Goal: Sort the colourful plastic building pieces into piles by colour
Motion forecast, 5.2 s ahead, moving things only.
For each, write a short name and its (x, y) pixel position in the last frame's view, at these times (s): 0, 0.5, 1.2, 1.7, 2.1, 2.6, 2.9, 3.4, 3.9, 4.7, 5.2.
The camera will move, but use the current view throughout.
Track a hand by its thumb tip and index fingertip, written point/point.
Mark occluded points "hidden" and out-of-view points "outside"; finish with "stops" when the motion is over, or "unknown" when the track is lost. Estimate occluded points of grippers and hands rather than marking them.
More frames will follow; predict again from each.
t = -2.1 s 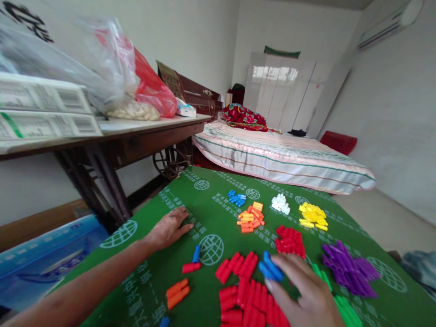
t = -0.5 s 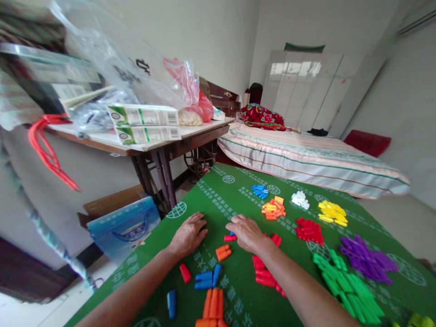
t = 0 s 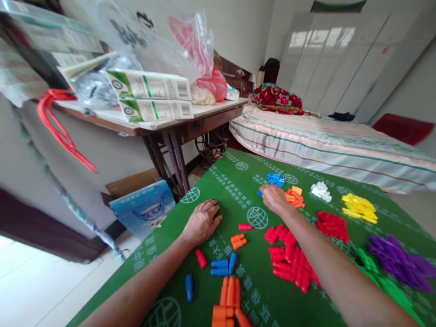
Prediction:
single blue plastic piece: (260, 193) (266, 191) (274, 190) stops
pair of orange plastic pieces: (238, 242) (238, 242) (237, 238) (298, 210) (299, 214) stops
bunch of orange plastic pieces: (228, 301) (228, 301) (228, 301) (228, 301) (228, 301) (228, 301) (228, 301) (228, 301) (228, 301) (223, 304) (236, 296)
right hand: (265, 195)/(262, 195) (274, 190)/(272, 190) (239, 244)/(239, 242) (300, 214)/(298, 214) (303, 220)/(301, 215) (251, 232)/(247, 231) (249, 229)/(241, 233) (293, 244)/(286, 241) (244, 303)/(235, 287) outside/(220, 309) (235, 321)/(231, 295)

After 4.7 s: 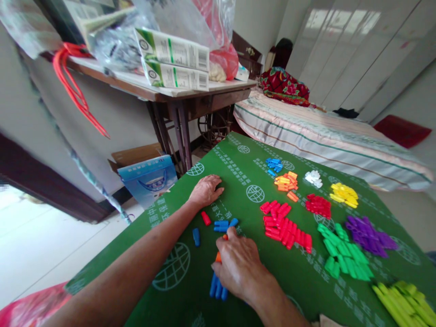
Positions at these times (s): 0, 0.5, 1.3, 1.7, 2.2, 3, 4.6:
bunch of orange plastic pieces: (221, 252) (231, 247) (253, 213) (272, 205) (284, 195) (296, 185) (291, 184)
left hand: (223, 189)/(222, 183) (223, 188)/(222, 182) (222, 187)/(221, 181) (222, 187)/(221, 181) (223, 187)/(220, 180) (222, 187)/(220, 180) (201, 222)/(204, 211)
right hand: (216, 263)/(219, 253) (231, 261)/(228, 245) (252, 222)/(243, 211) (271, 211)/(264, 200) unknown

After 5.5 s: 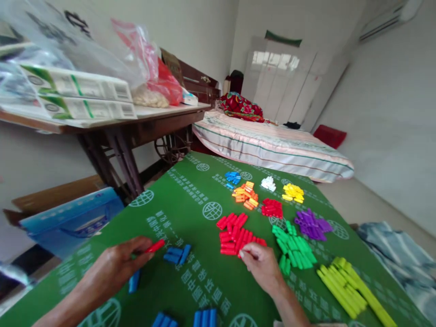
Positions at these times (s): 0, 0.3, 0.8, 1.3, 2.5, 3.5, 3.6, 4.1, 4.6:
single red plastic piece: (156, 246) (215, 234) (276, 219) (274, 218) (278, 220) hidden hidden (260, 222) hidden
single blue plastic piece: (134, 281) (134, 281) (134, 281) (134, 281) (141, 269) (137, 279) stops
left hand: (156, 251)/(155, 254) (215, 238)/(210, 242) (270, 222)/(269, 225) (267, 221)/(266, 221) (147, 276)/(145, 266) (137, 325)/(131, 308) (138, 325)/(132, 308) (138, 326)/(133, 307) (140, 324)/(136, 306)
right hand: (242, 253)/(242, 263) (225, 276)/(230, 284) (227, 272)/(226, 278) (228, 271)/(226, 277) (225, 271)/(228, 276) (273, 220)/(273, 220) (272, 220)/(272, 220) (263, 223)/(261, 226) (265, 231)/(260, 231)

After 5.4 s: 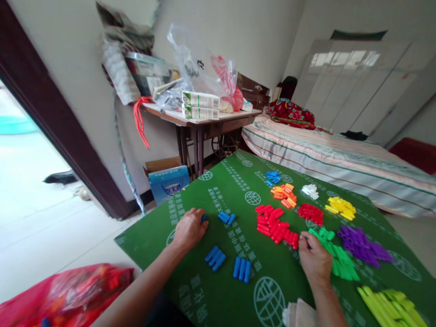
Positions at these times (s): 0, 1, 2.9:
three long blue pieces: (215, 258) (231, 224) hidden
left hand: (204, 222)/(204, 214) (235, 224)/(236, 219) (258, 175)/(255, 176)
right hand: (303, 237)/(301, 235) (290, 230)/(285, 227) unknown

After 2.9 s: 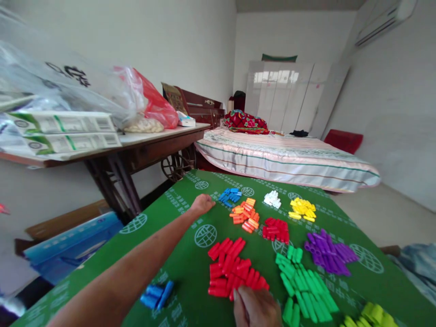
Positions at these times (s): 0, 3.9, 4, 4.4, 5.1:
left hand: (214, 203)/(211, 206) (230, 206)/(228, 194) (229, 204)/(226, 193) (219, 205)/(215, 196) (191, 262)/(193, 248)

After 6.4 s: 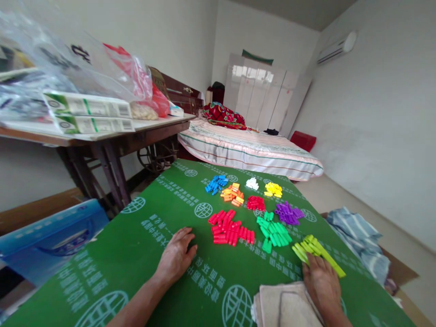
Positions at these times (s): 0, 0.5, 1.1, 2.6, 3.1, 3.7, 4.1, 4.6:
bunch of lime green sticks: (301, 253) (300, 252) (292, 249) (216, 257) (215, 259) (219, 262) (216, 276) (221, 268)
short lime green pieces: hidden hidden hidden hidden hidden (214, 244) (193, 234) (205, 247)
left hand: (193, 245)/(195, 237) (194, 244)/(195, 237) (203, 242)/(202, 236) (217, 239)/(217, 245) (215, 242)/(215, 248) (228, 244)/(224, 249) (208, 229)/(205, 233) (217, 234)/(216, 239)
right hand: (307, 263)/(307, 255) (306, 262)/(306, 254) (294, 258)/(294, 250) (225, 268)/(222, 249) (224, 268)/(221, 253) (218, 271)/(222, 251) (215, 277)/(221, 272) (214, 272)/(222, 268)

